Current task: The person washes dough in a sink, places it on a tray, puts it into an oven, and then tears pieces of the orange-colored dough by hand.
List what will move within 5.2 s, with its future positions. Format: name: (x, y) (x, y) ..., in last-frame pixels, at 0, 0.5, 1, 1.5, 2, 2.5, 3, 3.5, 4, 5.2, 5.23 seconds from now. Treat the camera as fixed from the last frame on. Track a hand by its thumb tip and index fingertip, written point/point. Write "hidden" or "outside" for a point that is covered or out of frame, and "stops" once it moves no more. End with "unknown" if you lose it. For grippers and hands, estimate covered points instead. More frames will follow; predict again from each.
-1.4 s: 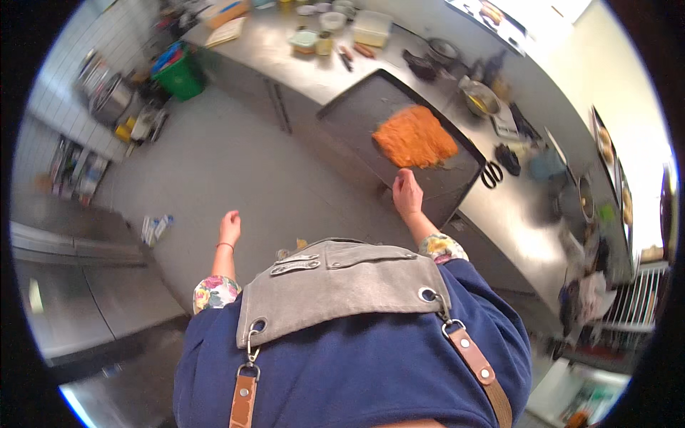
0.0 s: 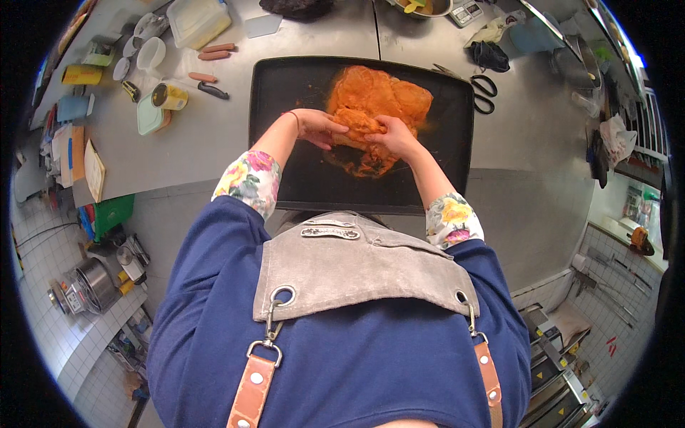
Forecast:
small orange dough piece: hidden hidden hidden hidden hidden hidden (348, 147) (363, 156) (381, 156) (410, 163) (411, 164)
large orange dough chunk: (356, 128) (364, 118) (372, 127) (359, 157) (366, 153) (364, 159) (359, 177) (359, 177) (365, 177) (380, 167) (381, 167)
left hand: (349, 129)/(345, 133) (357, 119)/(352, 115) (368, 116)/(363, 109) (335, 168)/(339, 157) (359, 178)/(365, 152) (355, 175)/(360, 157) (348, 181)/(354, 166) (351, 160)/(355, 144) (368, 156)/(373, 152) (377, 165)/(367, 148) (376, 166)/(368, 149)
right hand: (368, 136)/(371, 125) (384, 132)/(387, 118) (373, 132)/(381, 122) (378, 182)/(377, 170) (381, 144)/(378, 126) (368, 150)/(360, 122) (367, 161)/(364, 158) (383, 167)/(380, 159) (389, 167)/(396, 160) (408, 165)/(415, 156) (410, 165)/(417, 157)

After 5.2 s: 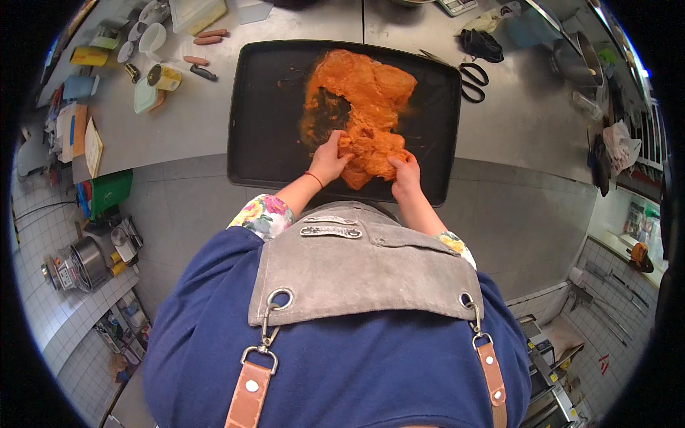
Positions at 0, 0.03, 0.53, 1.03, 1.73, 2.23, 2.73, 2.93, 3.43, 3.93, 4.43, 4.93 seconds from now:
small orange dough piece: (389, 153) (390, 155) (414, 146) (418, 150) stops
large orange dough chunk: (358, 157) (358, 158) (355, 151) (354, 155) (348, 152) (322, 137) (291, 126) (278, 129) (276, 129) (299, 131) (309, 146) (315, 155)
elongated orange dough piece: hidden hidden hidden hidden hidden hidden hidden hidden (302, 127) (333, 137) (360, 155) (338, 115)
left hand: (353, 155)/(344, 137) (352, 156)/(345, 138) (346, 148)/(344, 136) (339, 162)/(345, 141) (338, 158)/(347, 143) (320, 130)/(331, 125) (282, 123)/(297, 115) (264, 128)/(278, 119) (280, 133)/(279, 122) (296, 128)/(304, 121) (303, 144)/(309, 138) (305, 159)/(307, 152)
right hand: (387, 156)/(396, 148) (390, 156)/(399, 149) (418, 146)/(427, 134) (415, 160)/(425, 142) (361, 162)/(356, 144) (333, 139)/(343, 124) (313, 137)/(318, 131) (307, 132)/(312, 127) (293, 131)/(303, 124) (330, 137)/(330, 130) (374, 148)/(372, 144) (335, 110)/(337, 99)

